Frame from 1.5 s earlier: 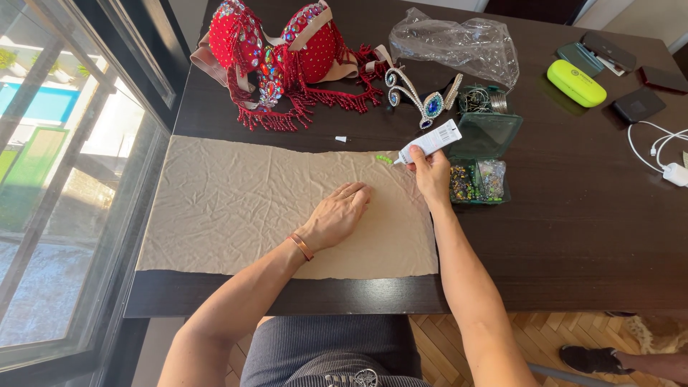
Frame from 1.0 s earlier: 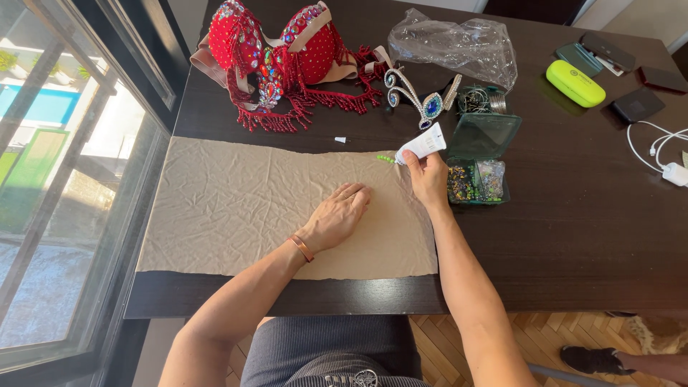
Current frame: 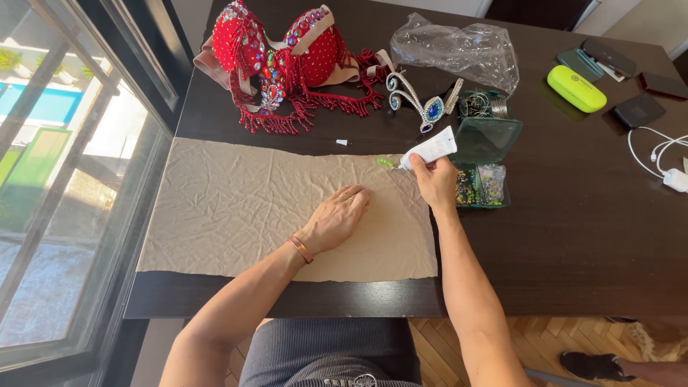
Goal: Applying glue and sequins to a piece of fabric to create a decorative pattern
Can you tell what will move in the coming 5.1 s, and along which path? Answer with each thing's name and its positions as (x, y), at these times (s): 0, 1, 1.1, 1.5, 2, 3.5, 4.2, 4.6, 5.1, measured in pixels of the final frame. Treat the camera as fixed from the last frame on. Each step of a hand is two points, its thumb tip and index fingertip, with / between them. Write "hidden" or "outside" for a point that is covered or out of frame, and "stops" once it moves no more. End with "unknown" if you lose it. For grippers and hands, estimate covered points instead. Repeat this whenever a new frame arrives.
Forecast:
white glue tube: (431, 148) (430, 148) (429, 148) (428, 150) (435, 147) (377, 127) (381, 137) stops
left hand: (364, 210)/(364, 202) (365, 209)/(367, 198) (365, 210)/(366, 198) (365, 210)/(365, 200) (363, 202)/(363, 194) (390, 232)/(391, 225) (369, 179)/(370, 177) (375, 180)/(374, 179) (382, 231)/(374, 193)
right hand: (410, 154)/(419, 163) (411, 153)/(416, 160) (411, 153)/(417, 161) (413, 156)/(422, 166) (418, 154)/(427, 162) (389, 124)/(388, 123) (373, 179)/(371, 176) (373, 182)/(372, 179) (399, 171)/(399, 168)

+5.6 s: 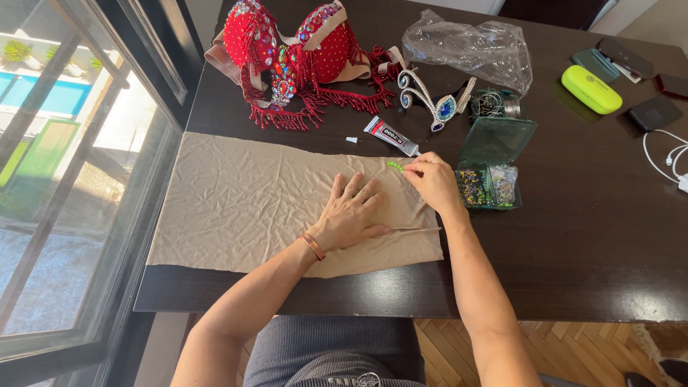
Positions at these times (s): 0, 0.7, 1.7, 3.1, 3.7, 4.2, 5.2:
right hand: (405, 172)/(405, 167) (416, 176)/(405, 173) (498, 164)/(495, 153) (427, 169)/(428, 166) (407, 176)/(410, 171) (411, 176)/(409, 168) (414, 179)/(404, 173)

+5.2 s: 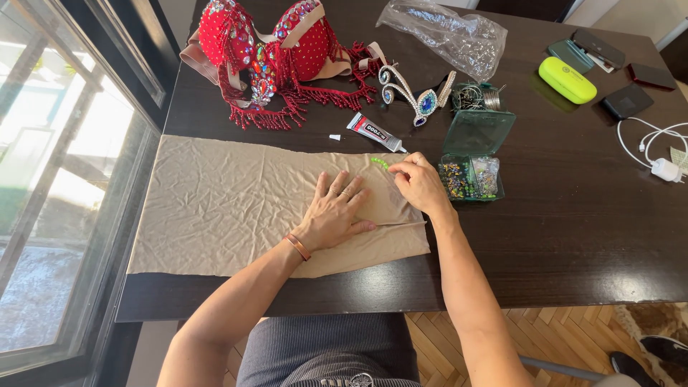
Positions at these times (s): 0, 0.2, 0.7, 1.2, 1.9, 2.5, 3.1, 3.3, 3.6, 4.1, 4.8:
white glue tube: (375, 132) (375, 132) (375, 132) (375, 132) (375, 132) (375, 132) (375, 132) (371, 131) (378, 126) (436, 144) (428, 147)
left hand: (377, 229)/(367, 191) (378, 230)/(367, 192) (377, 229)/(366, 191) (378, 230)/(366, 192) (376, 229)/(366, 192) (377, 229)/(366, 191) (376, 230)/(365, 190) (357, 202)/(336, 162) (326, 195)/(287, 154) (382, 258)/(388, 212) (406, 278)/(416, 227)
right hand: (398, 175)/(389, 169) (397, 175)/(387, 167) (389, 176)/(381, 159) (384, 178)/(374, 159) (397, 169)/(380, 159) (403, 177)/(385, 168) (402, 163)/(392, 152) (376, 143)/(384, 129) (385, 136)/(387, 129) (415, 149)/(421, 145) (406, 148)/(413, 147)

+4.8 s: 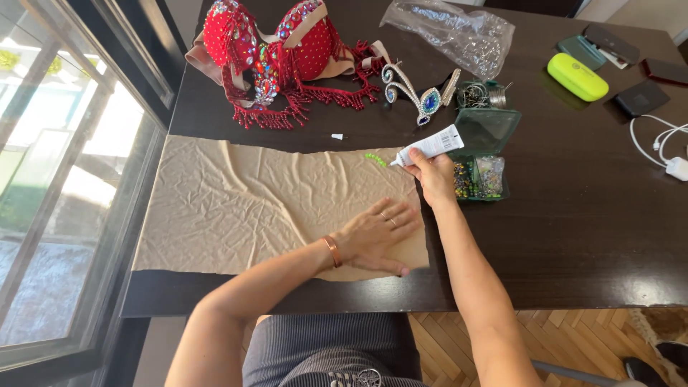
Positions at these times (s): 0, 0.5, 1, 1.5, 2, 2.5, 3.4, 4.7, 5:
white glue tube: (432, 145) (432, 149) (430, 149) (424, 151) (436, 150) (440, 151) (431, 153) (425, 155) (418, 163)
left hand: (409, 276)/(419, 225) (405, 286)/(420, 230) (404, 288)/(421, 230) (404, 288)/(421, 231) (398, 211)/(390, 177) (392, 225)/(365, 171) (393, 224)/(379, 175) stops
right hand: (410, 146)/(417, 145) (410, 151)/(416, 150) (408, 150)/(414, 150) (402, 156)/(410, 154) (412, 153)/(419, 150) (418, 152)/(426, 148) (411, 155)/(418, 155) (404, 159)/(412, 158) (399, 164)/(405, 158)

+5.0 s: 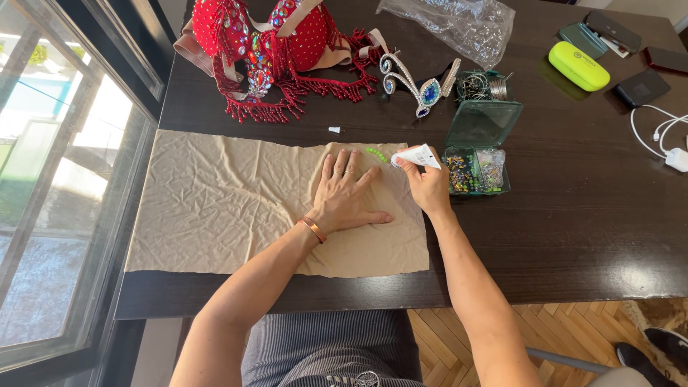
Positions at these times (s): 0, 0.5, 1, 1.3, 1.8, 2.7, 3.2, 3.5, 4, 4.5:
white glue tube: (417, 157) (431, 148) (450, 134) (596, 96) (365, 166) (364, 167) (377, 178) stops
small white glue cap: (334, 129) (334, 129) (334, 129) (334, 129) (334, 129) (418, 118) (421, 140) stops
left hand: (391, 221)/(375, 169) (391, 221)/(374, 170) (392, 224)/(368, 169) (391, 215)/(369, 167) (368, 160)/(369, 154) (372, 166)/(372, 157) (383, 183)/(383, 173) stops
right hand: (397, 158)/(404, 152) (414, 145)/(414, 147) (446, 125)/(450, 125) (579, 48)/(610, 63) (380, 162)/(377, 161) (417, 121)/(416, 117) (428, 138)/(416, 136) (426, 141)/(415, 138) stops

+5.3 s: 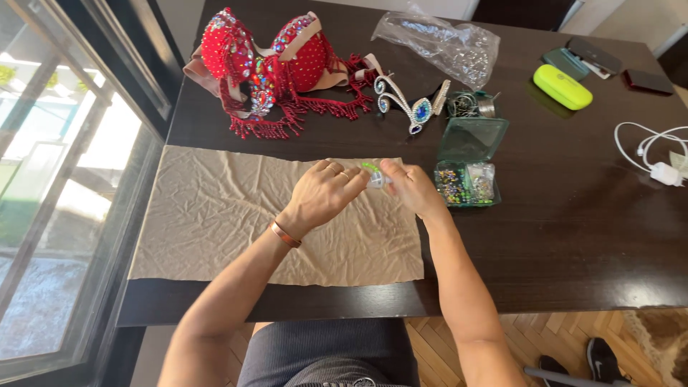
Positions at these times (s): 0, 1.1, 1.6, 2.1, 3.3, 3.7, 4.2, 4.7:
white glue tube: (368, 178) (311, 125) (311, 135) stops
left hand: (363, 185)/(361, 179) (315, 132)/(315, 126) (356, 169)/(353, 149) (398, 280)/(399, 235) stops
right hand: (383, 158)/(387, 187) (468, 191)/(464, 197) (468, 189)/(468, 195) (477, 184)/(473, 183) (383, 175)/(384, 174) (397, 175)/(389, 177) (384, 177)/(391, 179) (391, 173)/(391, 171)

